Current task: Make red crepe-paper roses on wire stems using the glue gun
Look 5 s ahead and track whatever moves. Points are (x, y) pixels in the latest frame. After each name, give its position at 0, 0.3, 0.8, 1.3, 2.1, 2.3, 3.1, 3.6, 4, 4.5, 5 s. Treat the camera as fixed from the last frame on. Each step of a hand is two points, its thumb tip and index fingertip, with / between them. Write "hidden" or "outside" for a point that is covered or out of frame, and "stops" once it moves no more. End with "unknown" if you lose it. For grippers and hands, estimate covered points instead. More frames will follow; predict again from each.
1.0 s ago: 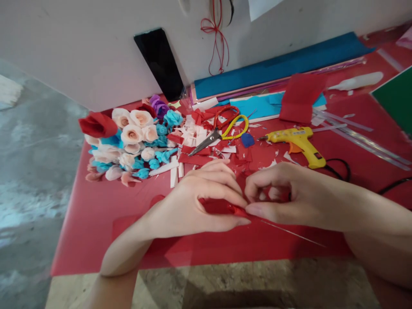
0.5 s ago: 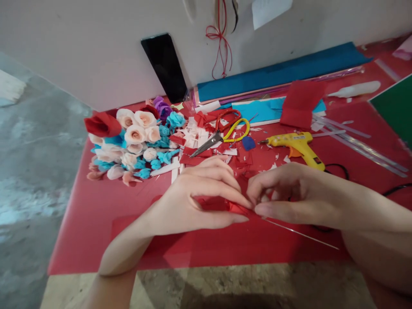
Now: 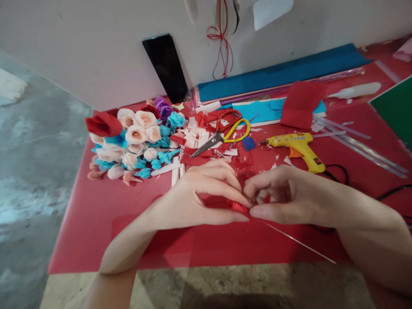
right hand: (246, 212)/(262, 217) (249, 215)/(262, 219) (247, 215)/(264, 220) (246, 213)/(264, 220) (250, 212)/(259, 220) (259, 197)/(259, 203) (256, 200)/(271, 230) (268, 199)/(287, 189) (273, 225)/(301, 204) (263, 207)/(256, 208) (266, 208)/(266, 216)

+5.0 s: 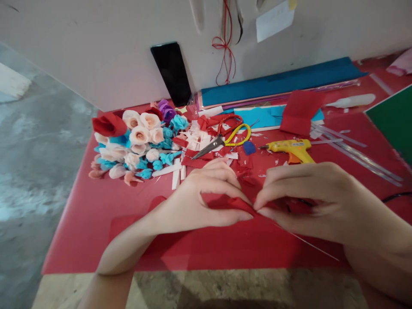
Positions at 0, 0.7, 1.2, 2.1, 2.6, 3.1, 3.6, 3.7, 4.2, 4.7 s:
right hand: (266, 210)/(266, 218) (274, 170)/(275, 177) (266, 170)/(264, 195) (269, 188)/(274, 201) (263, 175)/(260, 174) (282, 157)/(286, 174) (270, 152)/(270, 164) (268, 155)/(269, 168) (276, 154)/(280, 178) (272, 171)/(271, 174)

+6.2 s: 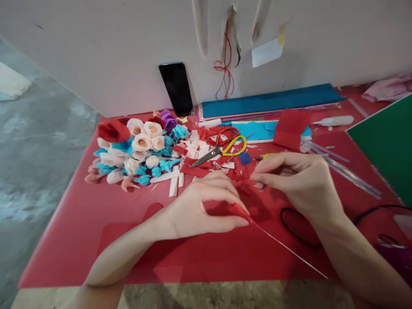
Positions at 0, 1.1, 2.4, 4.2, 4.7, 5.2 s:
red crepe-paper rosebud on wire stem: (239, 211) (235, 161) (225, 169) (205, 153) (207, 154) (212, 164)
left hand: (248, 222)/(249, 216) (227, 180)/(228, 165) (225, 173)/(227, 180) (207, 159)/(210, 166) (209, 161)/(212, 168) (216, 172)/(227, 176)
right hand: (250, 176)/(260, 175) (238, 180)/(228, 194) (229, 189)/(226, 205) unknown

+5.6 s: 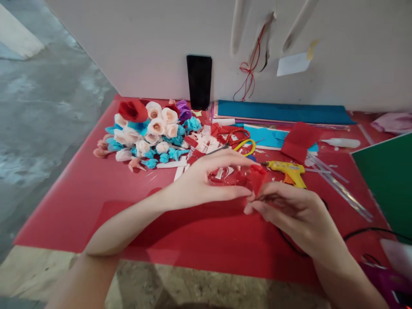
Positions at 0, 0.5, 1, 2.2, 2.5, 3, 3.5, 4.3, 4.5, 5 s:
red crepe-paper rosebud on wire stem: (257, 179) (261, 176) (258, 177) (257, 176) (255, 175) (251, 188) (305, 172) (278, 192) (280, 195) (277, 186)
red crepe-paper petal: hidden (192, 202) (192, 202) (186, 203) (186, 206) (226, 202) (300, 166) (282, 181) (285, 187) (285, 175)
left hand: (247, 190)/(258, 175) (198, 205)/(199, 206) (184, 200)/(192, 197) (179, 206)/(184, 206) (175, 205)/(182, 204) (217, 177)/(218, 176) (268, 170)/(257, 197) (276, 202)/(293, 186) (277, 202)/(299, 189) (279, 199)/(293, 185)
right hand: (251, 202)/(252, 206) (259, 200)/(261, 204) (259, 200)/(258, 202) (256, 200)/(256, 198) (255, 199)/(255, 198) (245, 201)/(249, 207) (278, 185)/(281, 191) (270, 190)/(262, 199) (267, 191)/(263, 206) (267, 191)/(259, 196)

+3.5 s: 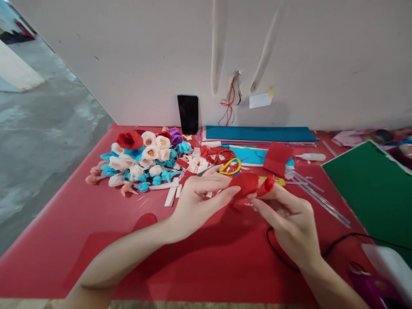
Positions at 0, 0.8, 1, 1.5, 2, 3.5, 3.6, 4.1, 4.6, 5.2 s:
red crepe-paper rosebud on wire stem: (267, 186) (249, 204) (250, 206) (248, 199) (250, 203) (247, 191) (246, 190) (247, 190) (245, 196) (245, 192)
red crepe-paper petal: (245, 185) (242, 195) (244, 199) (243, 190) (245, 195) (252, 187) (252, 187) (251, 187) (258, 192) (259, 190)
left hand: (238, 187)/(233, 210) (247, 213)/(256, 198) (248, 213)/(258, 200) (249, 210)/(256, 198) (249, 212)/(256, 199) (246, 200)/(251, 208) (246, 199)/(250, 208) (240, 195)/(254, 206) (250, 215)/(254, 212) (247, 205)/(255, 206)
right hand: (250, 198)/(252, 204) (245, 204)/(237, 211) (243, 205)/(239, 217) (243, 204)/(236, 209) (242, 205)/(236, 207) (244, 205)/(248, 215) (245, 204)/(246, 211) (246, 203)/(248, 216) (247, 212)/(246, 218) (248, 205)/(244, 212)

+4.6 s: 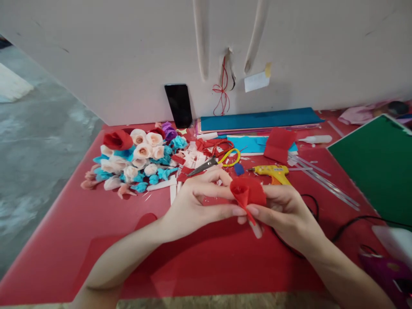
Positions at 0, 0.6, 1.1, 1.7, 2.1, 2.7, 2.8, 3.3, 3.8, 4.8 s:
red crepe-paper rosebud on wire stem: (241, 192) (241, 187) (245, 187) (244, 194) (244, 196) (240, 195) (239, 194) (237, 205) (239, 213) (235, 219)
red crepe-paper petal: (252, 191) (252, 187) (256, 186) (256, 192) (257, 196) (254, 192) (252, 191) (241, 207) (242, 215) (237, 220)
left hand: (247, 214)/(252, 210) (244, 203)/(253, 203) (243, 205)/(254, 204) (247, 212)/(258, 211) (248, 217)/(256, 216) (249, 211)/(251, 215) (250, 213)/(249, 214) (246, 224)/(258, 192) (240, 221)/(262, 198) (241, 220)/(259, 206)
right hand: (245, 210)/(244, 216) (245, 201)/(242, 210) (245, 203)/(243, 207) (243, 204)/(241, 209) (243, 211)/(244, 218) (244, 207)/(239, 211) (243, 207)/(241, 213) (245, 214)/(244, 214) (250, 219)/(245, 220) (251, 222)/(246, 224)

